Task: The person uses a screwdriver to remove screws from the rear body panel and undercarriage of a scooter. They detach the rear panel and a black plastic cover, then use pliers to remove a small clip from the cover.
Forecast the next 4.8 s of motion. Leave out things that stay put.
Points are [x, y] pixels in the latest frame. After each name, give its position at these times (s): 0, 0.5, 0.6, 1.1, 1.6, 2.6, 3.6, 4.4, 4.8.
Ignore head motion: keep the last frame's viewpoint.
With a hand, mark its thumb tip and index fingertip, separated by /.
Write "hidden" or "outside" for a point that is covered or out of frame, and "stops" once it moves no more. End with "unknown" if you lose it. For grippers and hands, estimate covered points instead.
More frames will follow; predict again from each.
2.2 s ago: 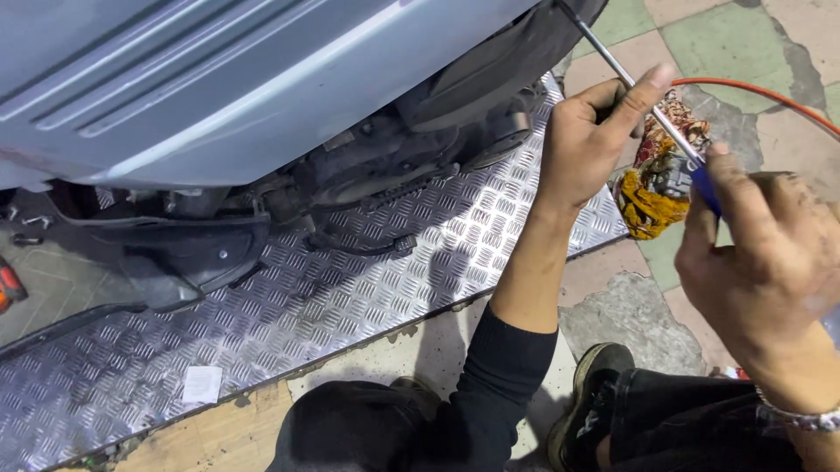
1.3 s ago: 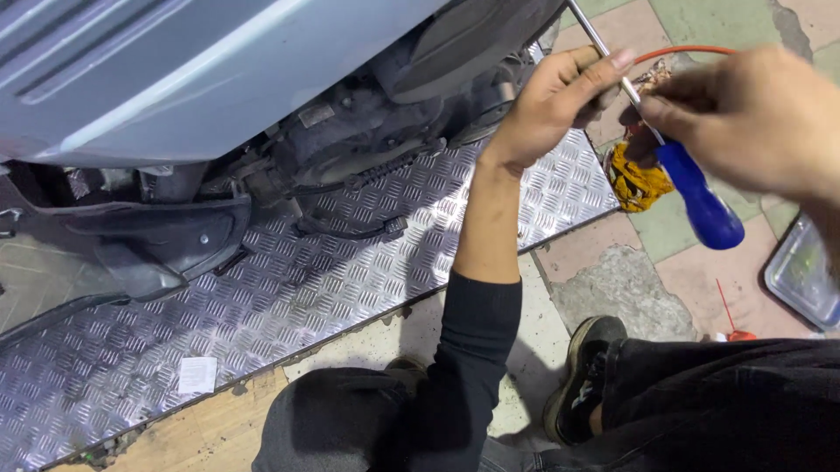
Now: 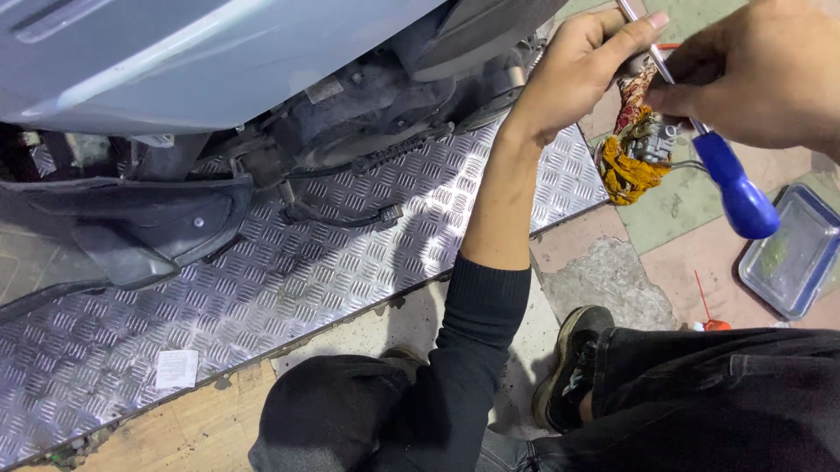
blue-handled screwdriver: [693, 115] [682, 125] [676, 126] [675, 140] [665, 220] [544, 209] stops
black plastic air box cover: [479, 34] [479, 34] [479, 34] [479, 34] [479, 34] [528, 14] [529, 50] [497, 50] [435, 55]
left hand: [660, 22]/[635, 67] [651, 31]/[651, 61] [642, 35]/[640, 64] [602, 11]/[604, 29] [557, 55]/[574, 77] [454, 80]/[399, 71] [498, 89]/[468, 87] [421, 75]/[436, 103] [395, 78]/[402, 113]
right hand: [657, 109]/[689, 77] [645, 113]/[682, 86] [654, 108]/[671, 88] [649, 136]/[684, 113] [646, 216]/[644, 201] [556, 17]/outside [598, 53]/outside [617, 10]/outside unknown

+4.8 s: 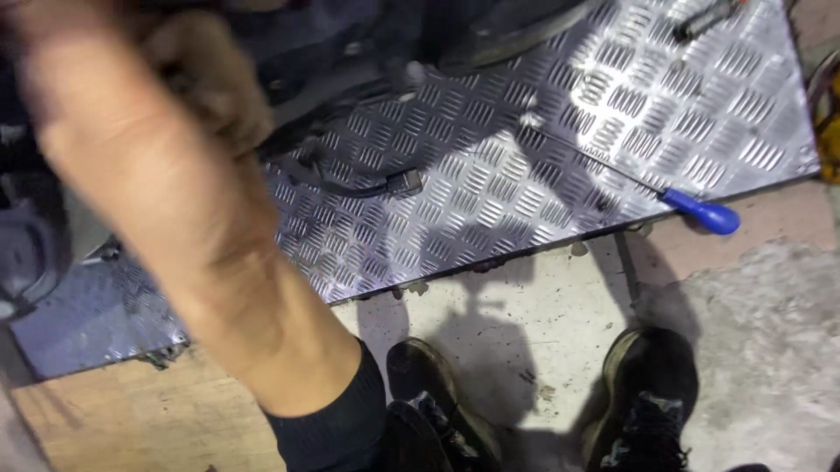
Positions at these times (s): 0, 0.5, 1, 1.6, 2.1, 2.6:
blue-handled screwdriver: [643, 185] [639, 187] [571, 245] [498, 187] [492, 180] [510, 222]
left hand: [50, 33]/[208, 88] [45, 198]/[154, 218] [477, 137]/[471, 141] [462, 50]/[471, 102] [451, 44]/[465, 98] [447, 51]/[478, 104]

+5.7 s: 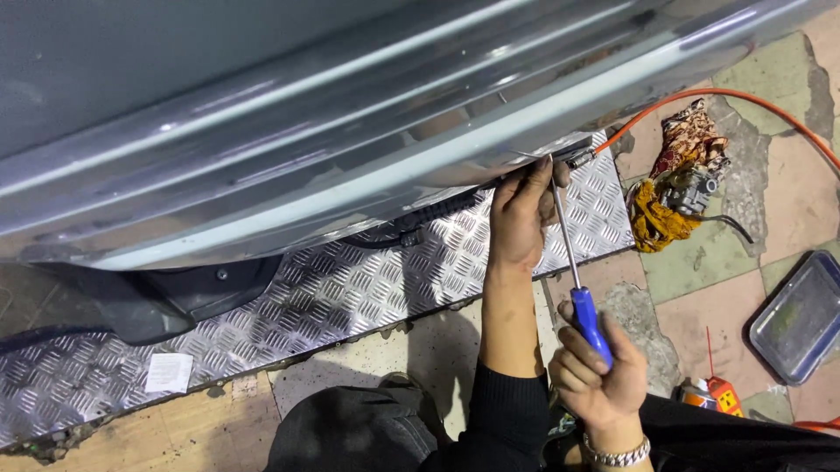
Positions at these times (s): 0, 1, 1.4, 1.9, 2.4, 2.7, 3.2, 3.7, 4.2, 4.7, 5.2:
blue-handled screwdriver: [574, 266] [564, 272] [568, 267] [589, 259] [619, 259] [653, 282] [720, 138] [804, 147] [637, 228] [602, 257] [608, 255]
black plastic air box cover: [625, 132] [625, 132] [625, 132] [625, 132] [625, 132] [625, 132] [615, 131] [652, 199] [558, 229] [518, 246] [509, 246]
left hand: [532, 156]/[553, 177] [558, 182]/[570, 192] [559, 170]/[570, 175] [573, 198]/[557, 184] [489, 198]/[517, 216] [472, 201]/[486, 237] [449, 145]/[443, 135] [544, 266]/[519, 225] [506, 264]/[490, 243] [477, 263]/[461, 266] [434, 212]/[430, 197]
right hand: [608, 316]/[561, 304] [568, 248]/[563, 248] [557, 249]/[562, 250] [566, 232]/[587, 225] [580, 248]/[610, 238] [600, 244]/[610, 261] [717, 59]/[664, 87] [732, 136]/[690, 112] [625, 185]/[601, 198] [579, 218]/[563, 236] [591, 235]/[603, 219]

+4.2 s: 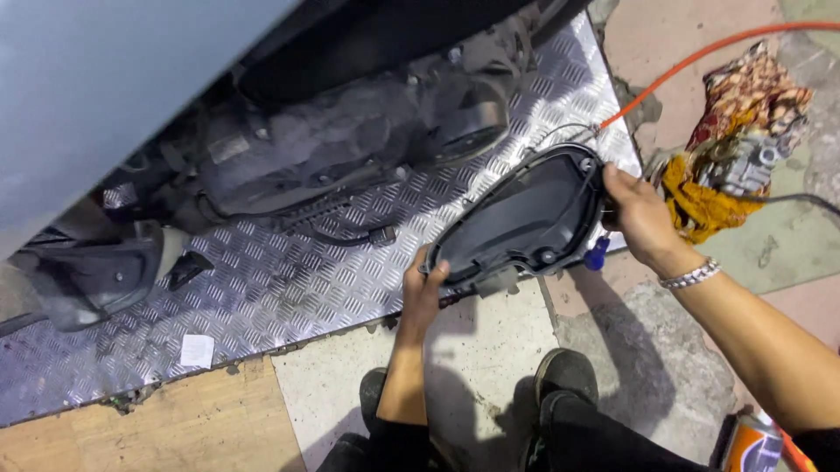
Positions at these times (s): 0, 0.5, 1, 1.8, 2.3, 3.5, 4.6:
blue-handled screwdriver: [614, 220] [592, 259] [612, 254] stops
black plastic air box cover: [521, 223] [505, 240] stops
left hand: [446, 264]/[445, 240] [448, 260]/[440, 263] [417, 206]/[415, 190] [490, 285]/[482, 266] [484, 284]/[484, 274] [497, 273]/[487, 262] [503, 273]/[489, 260]
right hand: [610, 166]/[589, 184] [576, 207]/[562, 228] [601, 226]/[617, 206] [551, 272]/[533, 245] [556, 271]/[551, 258] [520, 287]/[516, 276] [564, 240]/[564, 246]

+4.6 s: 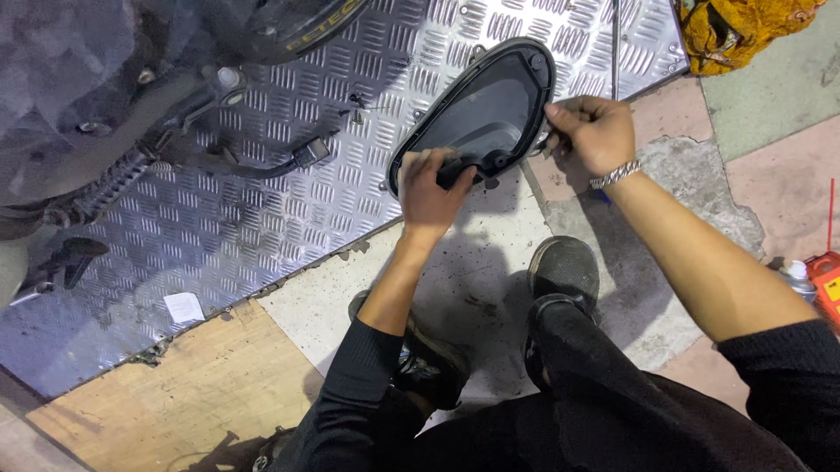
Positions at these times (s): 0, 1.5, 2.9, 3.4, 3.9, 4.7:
flat foam air filter: hidden hidden outside outside [497, 2] [565, 5]
left hand: [475, 170]/[455, 156] [475, 171]/[456, 158] [349, 145]/[332, 117] [364, 141]/[345, 112] [280, 141]/[255, 76] [344, 142]/[316, 82]
right hand: [550, 107]/[552, 116] [485, 62]/[504, 42] unknown

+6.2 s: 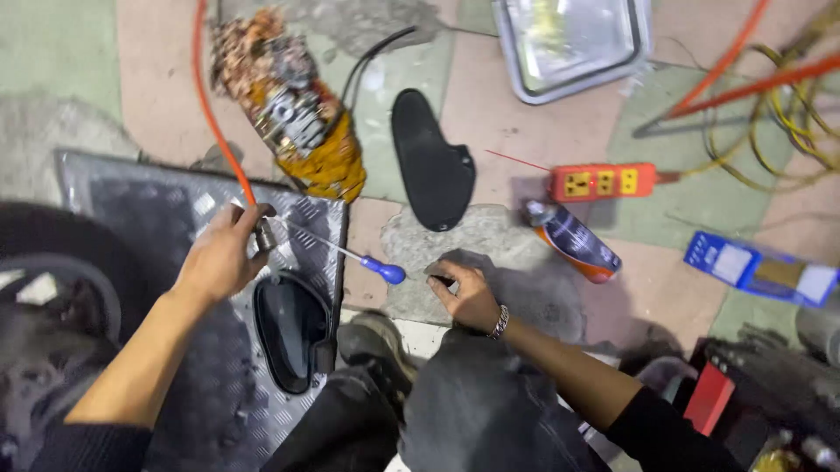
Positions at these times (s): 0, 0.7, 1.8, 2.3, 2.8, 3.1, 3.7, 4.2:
orange air hose with metal coupler: [210, 115] [311, 115] [206, 404] outside outside outside [361, 427] [469, 356]
blue air blow gun: hidden hidden hidden outside outside outside outside [360, 365]
left hand: [265, 257]/[266, 208] [476, 236]/[509, 216] outside outside outside outside outside [344, 412]/[306, 386]
right hand: [429, 286]/[428, 276] [507, 291]/[510, 279] [234, 402]/[198, 386] outside outside outside [355, 438]/[280, 432] [420, 378]/[379, 346]

